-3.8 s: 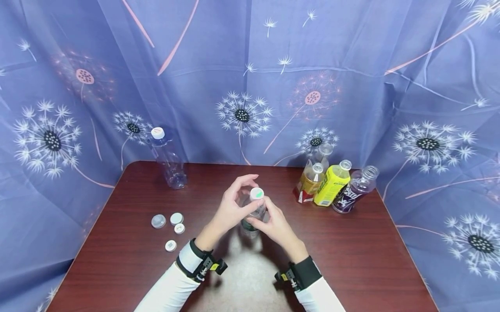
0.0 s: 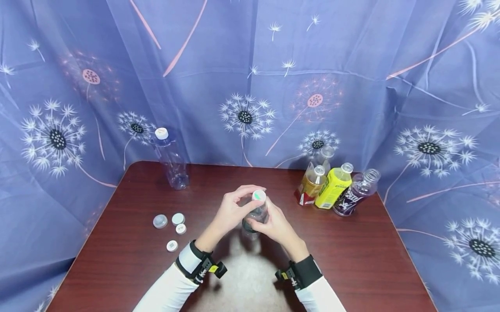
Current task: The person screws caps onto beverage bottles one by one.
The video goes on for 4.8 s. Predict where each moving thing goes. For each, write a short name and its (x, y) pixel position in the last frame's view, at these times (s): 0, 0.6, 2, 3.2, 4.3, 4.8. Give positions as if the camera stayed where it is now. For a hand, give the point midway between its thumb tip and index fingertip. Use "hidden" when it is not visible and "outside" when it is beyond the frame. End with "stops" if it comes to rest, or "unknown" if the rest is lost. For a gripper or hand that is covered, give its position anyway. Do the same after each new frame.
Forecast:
clear water bottle with green label: (254, 215) (255, 215) (242, 208) (197, 179) (192, 174) (192, 175)
white cap with green logo: (259, 196) (259, 197) (243, 184) (191, 154) (184, 150) (185, 151)
left hand: (265, 197) (266, 197) (244, 197) (195, 170) (188, 169) (190, 175)
right hand: (254, 209) (254, 209) (269, 215) (273, 223) stops

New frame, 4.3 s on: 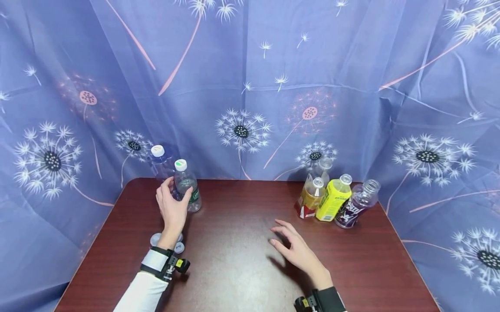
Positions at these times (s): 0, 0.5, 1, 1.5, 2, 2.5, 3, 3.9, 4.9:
clear bottle with dark purple label: (356, 205) (356, 205) (356, 205) (356, 205) (356, 205) (356, 205) (355, 204) (358, 218) (319, 227)
left hand: (184, 183) (187, 190) (234, 225) (250, 243) (249, 243) (243, 239) (236, 235) stops
right hand: (274, 236) (277, 236) (275, 237) (274, 240) (316, 226) (382, 194) (368, 193) (370, 208) (327, 217)

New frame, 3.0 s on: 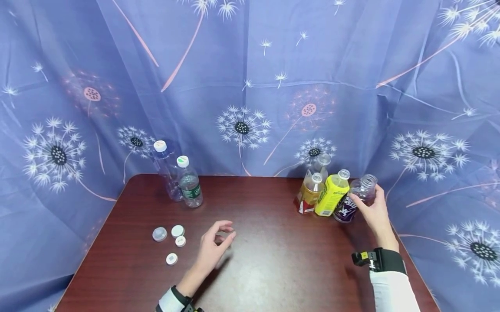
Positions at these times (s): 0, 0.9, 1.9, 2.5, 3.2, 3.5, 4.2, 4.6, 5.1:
clear bottle with dark purple label: (353, 199) (356, 213) (318, 221) (286, 219) (262, 220) (259, 220) stops
left hand: (237, 229) (238, 230) (237, 233) (238, 234) (239, 234) (240, 234) (224, 231) (185, 221) (168, 230)
right hand: (365, 188) (368, 203) (326, 211) (292, 211) (266, 212) (262, 211) (262, 206) (259, 207) (257, 208)

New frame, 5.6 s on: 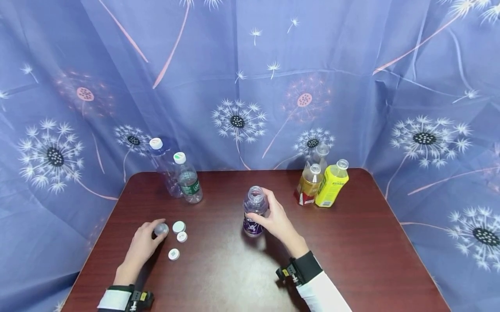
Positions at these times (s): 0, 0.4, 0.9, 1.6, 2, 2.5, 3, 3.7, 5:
wide translucent bottle cap: (161, 229) (176, 202) (242, 187) (253, 191) stops
left hand: (166, 227) (180, 200) (242, 187) (256, 191) stops

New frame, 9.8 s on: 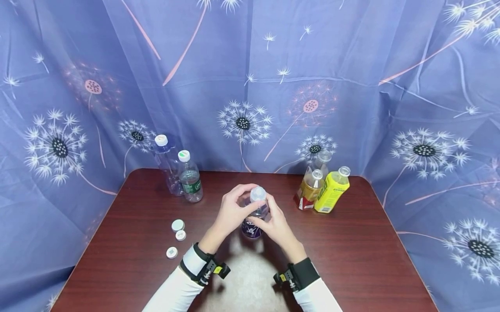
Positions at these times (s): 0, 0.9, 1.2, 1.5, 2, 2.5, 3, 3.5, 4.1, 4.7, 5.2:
clear bottle with dark purple label: (255, 216) (255, 215) (253, 214) (245, 211) (215, 201) (193, 199) (175, 194) (171, 188) stops
wide translucent bottle cap: (258, 194) (257, 195) (256, 193) (247, 189) (212, 180) (187, 178) (166, 173) (162, 167) stops
left hand: (263, 195) (261, 204) (259, 203) (248, 200) (216, 191) (192, 190) (172, 185) (166, 177) (161, 179) (220, 206) (247, 221)
right hand: (256, 206) (259, 207) (263, 210) (268, 215) (266, 215) (268, 217) (268, 219) (268, 220) (272, 219) stops

